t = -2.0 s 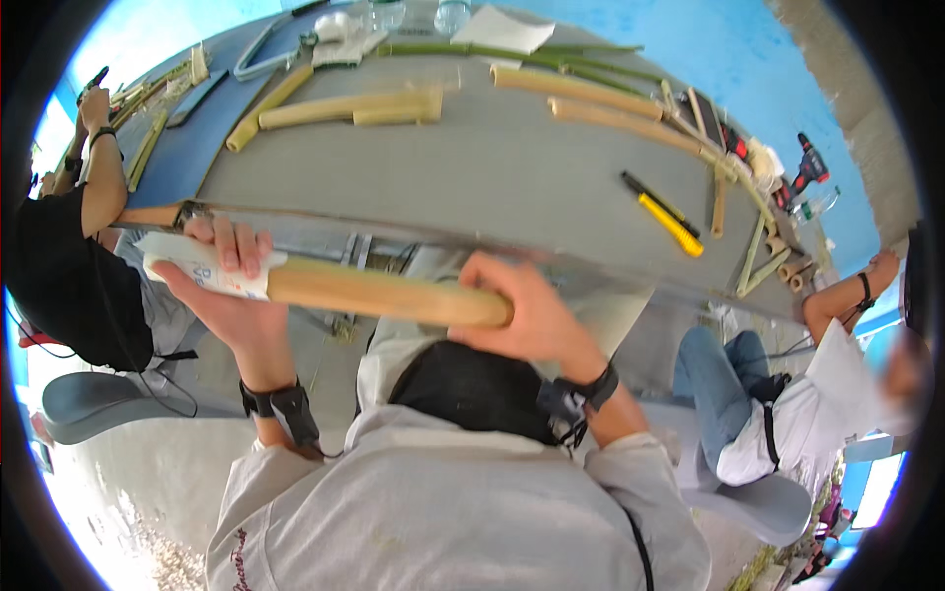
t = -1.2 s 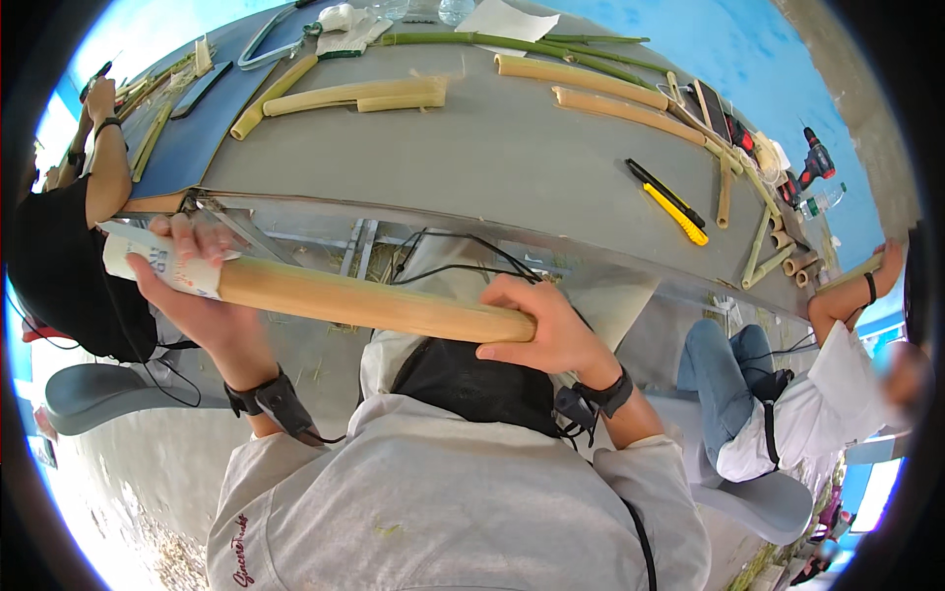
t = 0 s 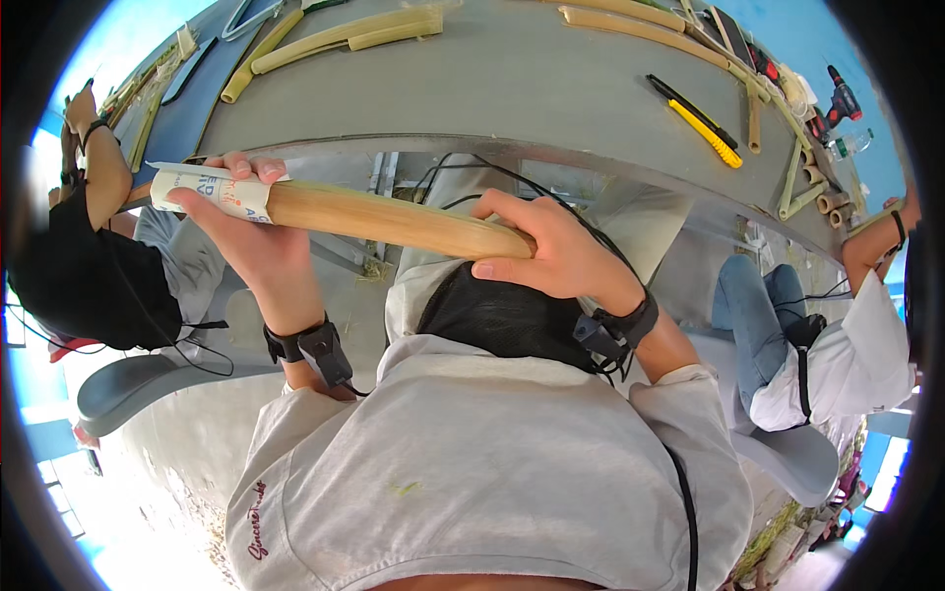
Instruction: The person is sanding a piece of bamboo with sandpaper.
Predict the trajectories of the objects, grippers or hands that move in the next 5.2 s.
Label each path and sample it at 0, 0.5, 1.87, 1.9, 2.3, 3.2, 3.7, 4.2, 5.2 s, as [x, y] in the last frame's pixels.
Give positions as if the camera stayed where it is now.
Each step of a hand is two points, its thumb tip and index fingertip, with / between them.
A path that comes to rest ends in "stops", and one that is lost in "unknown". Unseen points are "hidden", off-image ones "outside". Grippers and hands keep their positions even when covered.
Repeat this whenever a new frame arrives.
thick tan bamboo tube: [344, 211] [337, 212] [348, 221] [350, 221] [356, 213] [346, 205] [320, 216] [349, 215] [376, 221]
white-backed sandpaper sheet: [211, 192] [200, 197] [231, 195] [233, 193] [239, 188] [216, 193] [183, 223] [240, 214] [268, 214]
left hand: [160, 214]/[213, 172] [150, 232]/[204, 178] [208, 182]/[245, 182] [214, 181]/[253, 182] [231, 170]/[260, 175] [214, 162]/[239, 173] [144, 235]/[200, 218] [227, 206]/[269, 198] [284, 179]/[299, 194]
right hand: [480, 272]/[483, 229] [484, 261]/[484, 225] [489, 280]/[492, 249] [489, 282]/[492, 250] [495, 273]/[500, 246] [477, 242]/[495, 228] [472, 238]/[478, 221] [488, 247]/[502, 228] [496, 266]/[514, 233]

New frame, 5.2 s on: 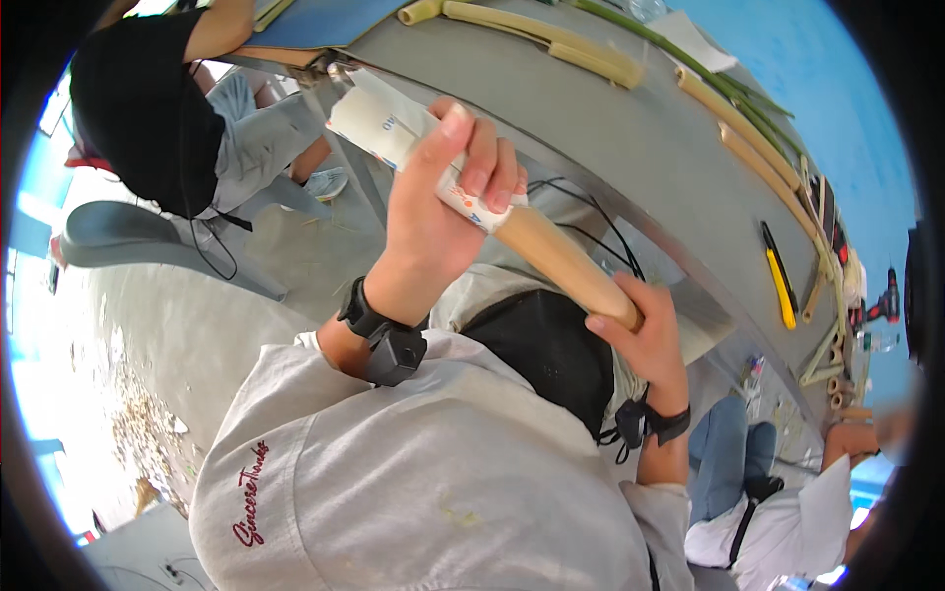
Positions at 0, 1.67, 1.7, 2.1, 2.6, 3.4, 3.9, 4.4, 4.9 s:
thick tan bamboo tube: [509, 223] [531, 174] [525, 190] [496, 193] [479, 194] [473, 186] [467, 178] [463, 161] [460, 192]
white-backed sandpaper sheet: [424, 154] [558, 196] [530, 173] [463, 146] [381, 109] [375, 111] [422, 132] [477, 161] [364, 135]
left hand: [466, 131]/[465, 155] [511, 123]/[543, 183] [486, 109]/[522, 166] [453, 104]/[470, 150] [408, 95]/[397, 122] [392, 89]/[393, 117] [340, 108]/[413, 121] [452, 153]/[462, 137] [367, 165]/[366, 97]
right hand: [579, 318]/[602, 297] [585, 323]/[602, 304] [583, 317]/[603, 299] [560, 296]/[582, 282] [542, 296]/[563, 280] [549, 292]/[561, 271] [544, 293]/[560, 274] [545, 293]/[563, 269] [553, 290]/[577, 264]

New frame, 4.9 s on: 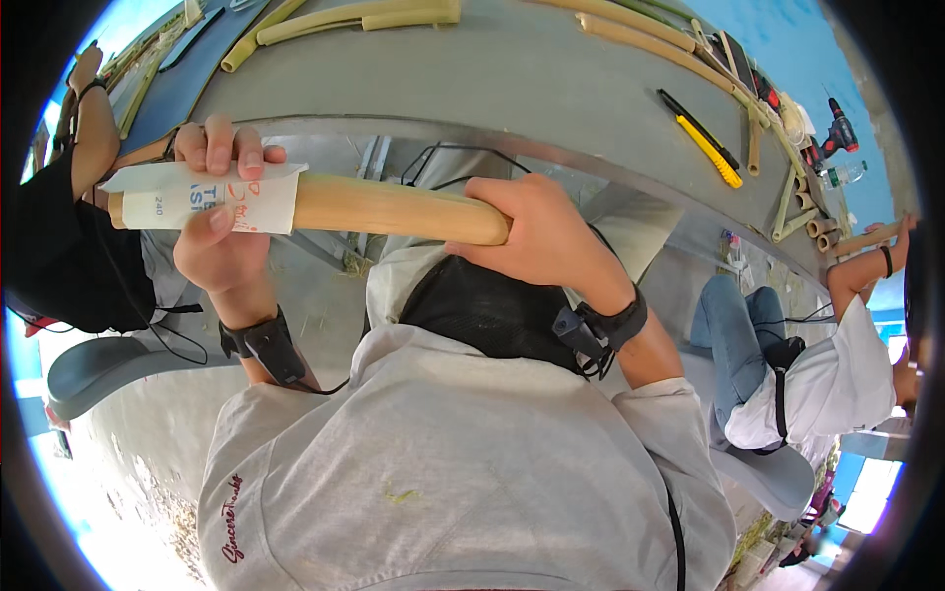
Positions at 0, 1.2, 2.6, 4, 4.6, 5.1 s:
thick tan bamboo tube: [313, 202] [331, 210] [323, 204] [308, 163] [310, 211] [314, 198]
white-backed sandpaper sheet: [210, 198] [242, 185] [222, 190] [302, 163] [185, 201] [235, 187]
left hand: [221, 222]/[199, 165] [197, 184]/[213, 148] [162, 212]/[225, 167] [279, 159]/[272, 171] [185, 174]/[189, 194] [214, 170]/[219, 191]
right hand: [456, 249]/[470, 213] [464, 295]/[474, 263] [459, 267]/[463, 227] [460, 258]/[467, 221] [448, 265]/[456, 230] [454, 263]/[466, 231]

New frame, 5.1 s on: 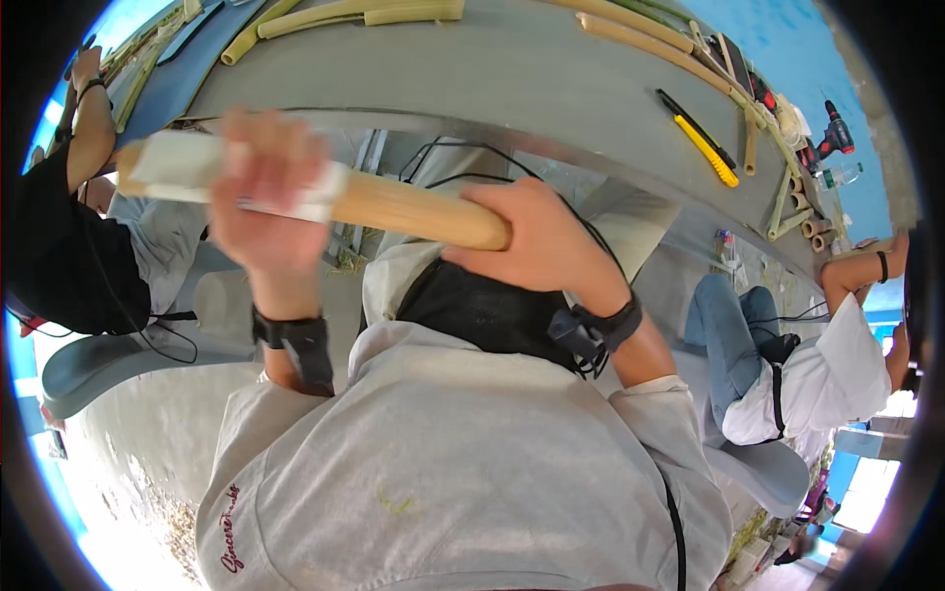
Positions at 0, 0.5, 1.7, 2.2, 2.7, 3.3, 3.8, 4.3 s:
thick tan bamboo tube: [317, 191] [307, 170] [322, 185] [324, 177] [308, 164] [325, 194] [321, 200] [331, 170]
white-backed sandpaper sheet: [238, 177] [275, 162] [196, 170] [267, 156] [312, 157] [194, 176] [193, 181] [279, 153]
left hand: [217, 160]/[221, 181] [242, 147]/[240, 167] [197, 149]/[205, 165] [246, 137]/[253, 151] [277, 133]/[277, 154] [207, 153]/[210, 172] [208, 151]/[213, 170] [275, 122]/[274, 147]
right hand: [455, 257]/[468, 226] [450, 256]/[464, 228] [466, 246]/[472, 213] [455, 259]/[469, 230] [444, 253]/[457, 219] [477, 256]/[491, 227] [462, 265]/[476, 227] [455, 250]/[470, 217]

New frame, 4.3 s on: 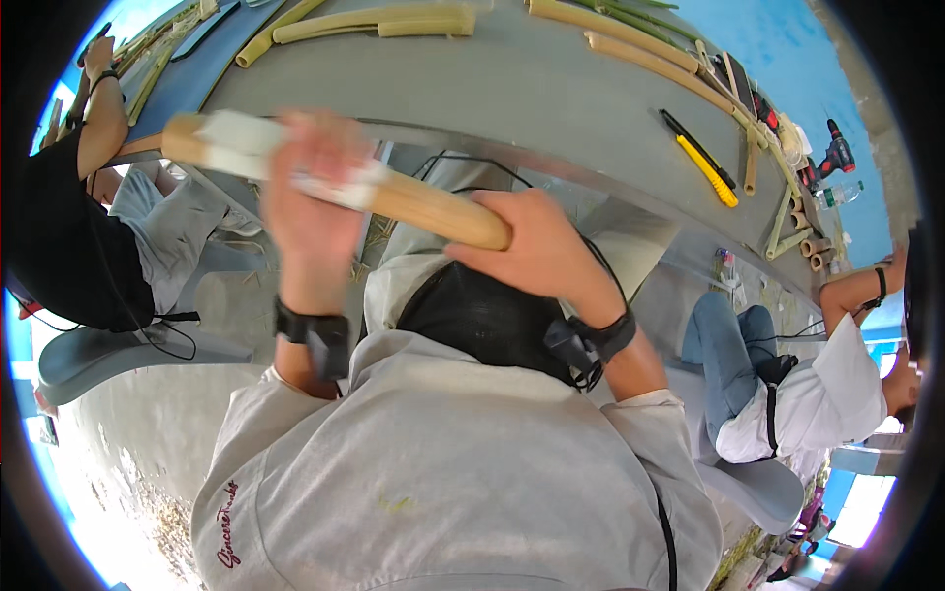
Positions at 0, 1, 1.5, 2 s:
thick tan bamboo tube: [340, 179] [331, 189] [331, 204] [339, 188]
white-backed sandpaper sheet: [289, 160] [242, 171] [209, 177] [276, 167]
left hand: [288, 128]/[285, 153] [246, 143]/[250, 164] [221, 154]/[229, 171] [284, 142]/[289, 159]

